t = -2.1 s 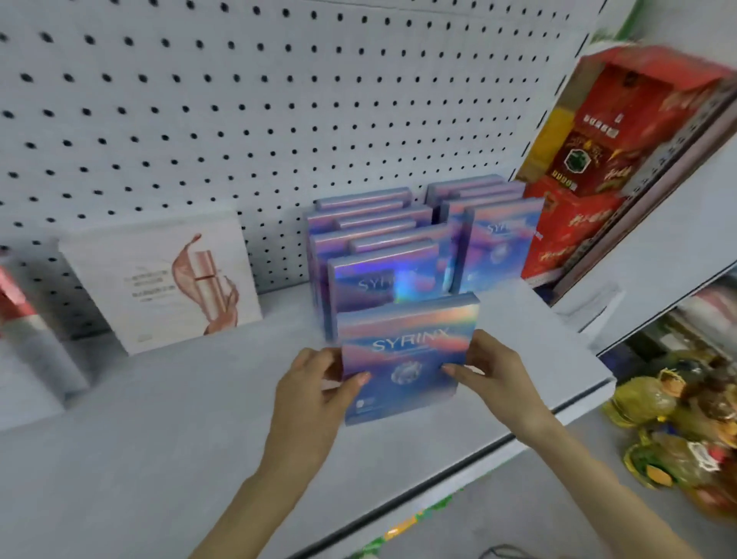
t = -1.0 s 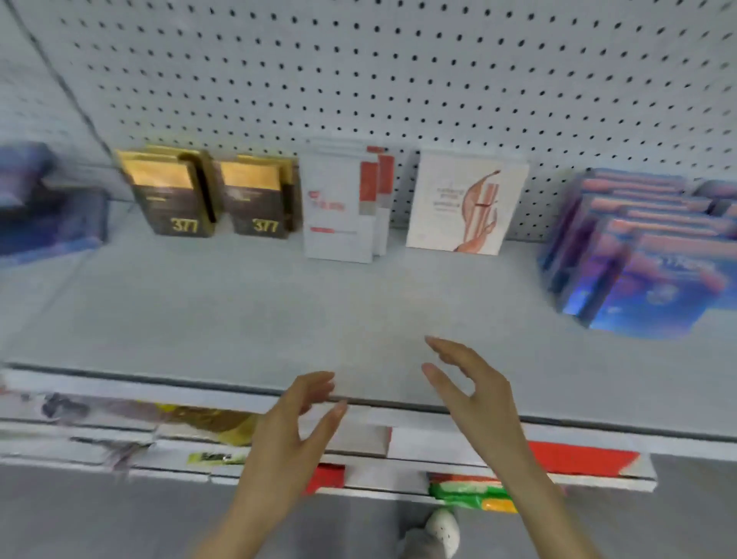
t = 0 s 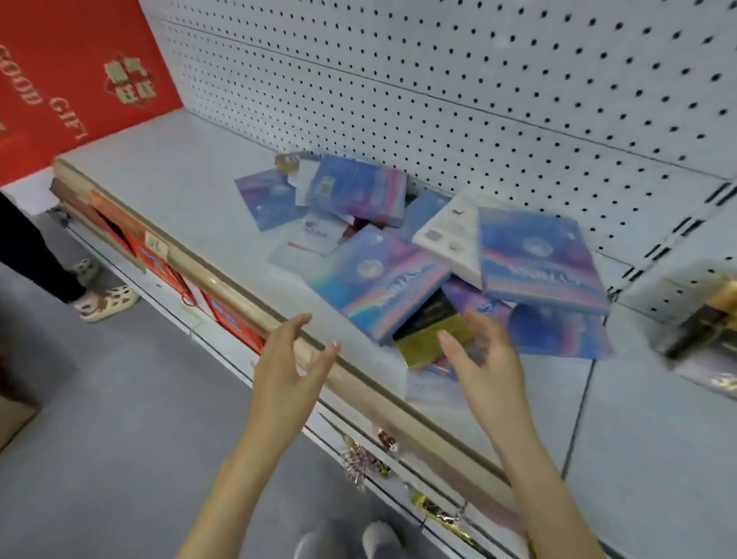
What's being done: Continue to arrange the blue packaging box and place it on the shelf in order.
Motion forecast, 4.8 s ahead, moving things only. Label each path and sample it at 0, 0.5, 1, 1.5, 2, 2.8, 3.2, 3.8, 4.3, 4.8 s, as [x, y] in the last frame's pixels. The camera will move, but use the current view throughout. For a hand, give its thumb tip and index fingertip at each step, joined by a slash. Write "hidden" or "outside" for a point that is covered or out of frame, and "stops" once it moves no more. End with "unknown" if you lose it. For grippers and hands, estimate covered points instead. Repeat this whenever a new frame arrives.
blue holographic SYRINX box: [374, 280] [379, 283] [317, 259] [326, 257] [574, 311] [717, 399] outside hidden hidden hidden
black and gold 377 box: [431, 331] [434, 336] [427, 327] [457, 379] outside outside stops
left hand: [335, 345]/[315, 314] [349, 275]/[337, 258] [278, 260]/[289, 256] [294, 260]/[314, 240] [529, 345]/[543, 312] [683, 428]/[672, 383] outside/[736, 400] unknown
right hand: [436, 334]/[457, 315] [409, 330]/[468, 332] [424, 342]/[477, 344] [494, 383]/[529, 390] outside outside outside unknown

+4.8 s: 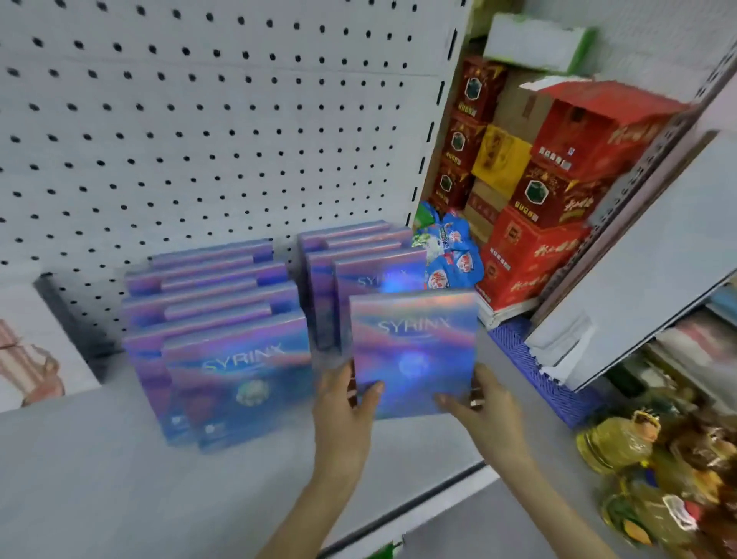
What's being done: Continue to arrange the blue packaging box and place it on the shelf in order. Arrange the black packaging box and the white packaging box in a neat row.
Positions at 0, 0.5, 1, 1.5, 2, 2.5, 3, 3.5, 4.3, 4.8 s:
blue holographic SYRINX box: [413, 354] [377, 306] [375, 313] stops
left hand: [376, 388]/[371, 369] [353, 338]/[312, 318] [364, 378]/[337, 360] outside unknown
right hand: [434, 400]/[450, 382] [392, 335]/[412, 312] [414, 332]/[427, 331] outside unknown

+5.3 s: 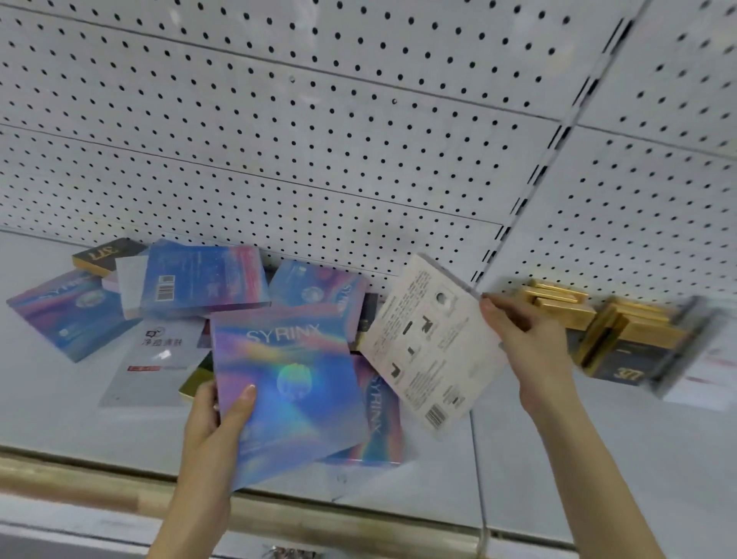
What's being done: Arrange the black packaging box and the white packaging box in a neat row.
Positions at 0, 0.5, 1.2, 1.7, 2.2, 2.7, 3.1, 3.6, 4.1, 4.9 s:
blue holographic SYRINX box: [288, 390] [296, 400] [229, 436] [340, 457] outside outside outside outside outside outside
white box with pink serum picture: [432, 343] [384, 358] [346, 402] [456, 446] outside outside outside outside stops
left hand: [249, 390]/[248, 374] [257, 391]/[259, 382] [240, 423]/[236, 426] [318, 441]/[306, 419] [692, 537]/[681, 550] outside outside outside outside outside
right hand: [485, 299]/[485, 290] [410, 367]/[403, 351] [382, 417]/[409, 400] [518, 498]/[495, 482] outside outside outside outside outside outside

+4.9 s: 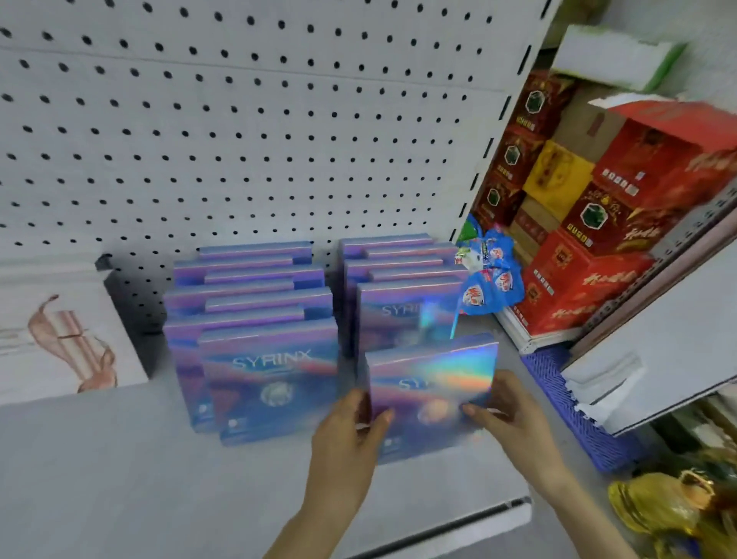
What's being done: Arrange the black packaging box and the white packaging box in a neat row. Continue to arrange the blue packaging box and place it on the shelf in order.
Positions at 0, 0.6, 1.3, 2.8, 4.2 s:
blue holographic SYRINX box: [431, 400] [419, 343] [444, 322] stops
left hand: [392, 415]/[384, 409] [402, 371]/[404, 334] outside unknown
right hand: [465, 413]/[473, 389] [455, 350]/[466, 329] outside unknown

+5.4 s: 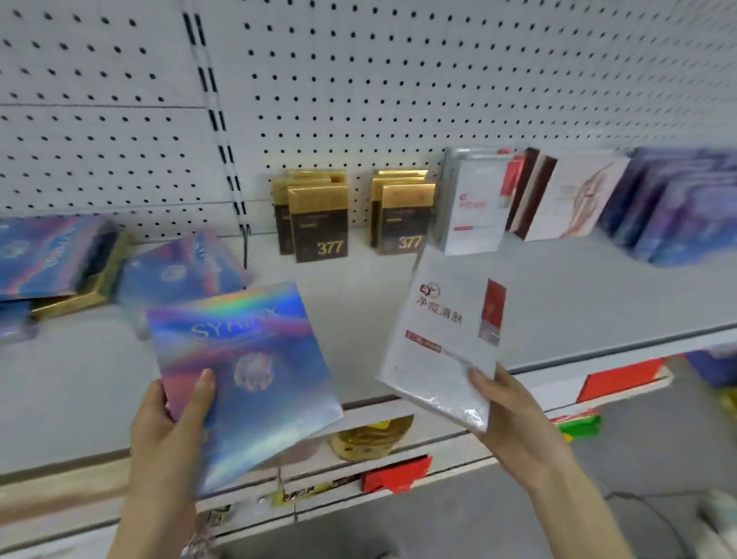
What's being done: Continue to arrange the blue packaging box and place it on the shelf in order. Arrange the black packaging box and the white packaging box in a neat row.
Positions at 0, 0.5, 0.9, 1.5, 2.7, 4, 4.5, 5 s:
blue holographic SYRINX box: [244, 378] [461, 304] [462, 262] [553, 253] outside hidden hidden hidden
white box with red patch: [447, 337] [551, 247] [507, 212] [486, 216] stops
left hand: [204, 374]/[209, 374] [394, 305]/[386, 307] [399, 273]/[400, 276] [481, 264]/[467, 266] [694, 232]/[680, 228] outside outside outside
right hand: [466, 374]/[445, 344] [557, 277]/[550, 263] [511, 234]/[513, 225] [525, 221]/[520, 223] [723, 228]/outside [385, 487]/[353, 434] [53, 392]/[41, 353] outside

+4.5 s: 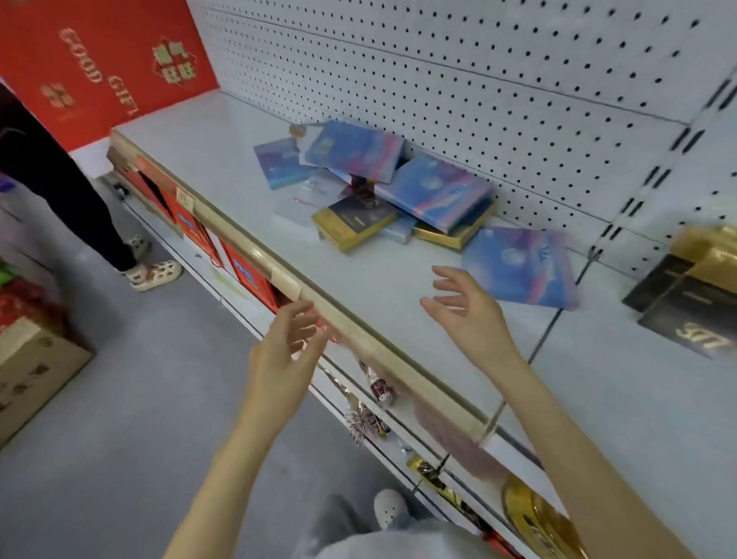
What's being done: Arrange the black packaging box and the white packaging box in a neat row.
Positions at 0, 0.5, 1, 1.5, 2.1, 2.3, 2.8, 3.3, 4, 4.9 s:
black and gold 377 box: [356, 217] [356, 217] [321, 234] [262, 175] [247, 158] [272, 166] [311, 197] [399, 301] [610, 358] outside
blue holographic SYRINX box: [355, 150] [355, 150] [355, 150] [354, 148] [332, 190] [324, 217] [379, 257] [447, 362] [699, 473] outside
left hand: [325, 330]/[320, 307] [303, 209]/[307, 195] [297, 190]/[308, 176] [241, 169]/[238, 165] [225, 146]/[237, 155] [263, 157]/[266, 159] [291, 188]/[306, 187] [384, 320]/[420, 310] [657, 442]/[664, 408] outside
right hand: [420, 300]/[429, 270] [362, 229]/[384, 230] [346, 222]/[342, 211] [335, 156]/[331, 169] [315, 177]/[328, 183] [319, 197]/[329, 200] [380, 229]/[375, 227] [408, 355]/[433, 335] [681, 506]/outside outside

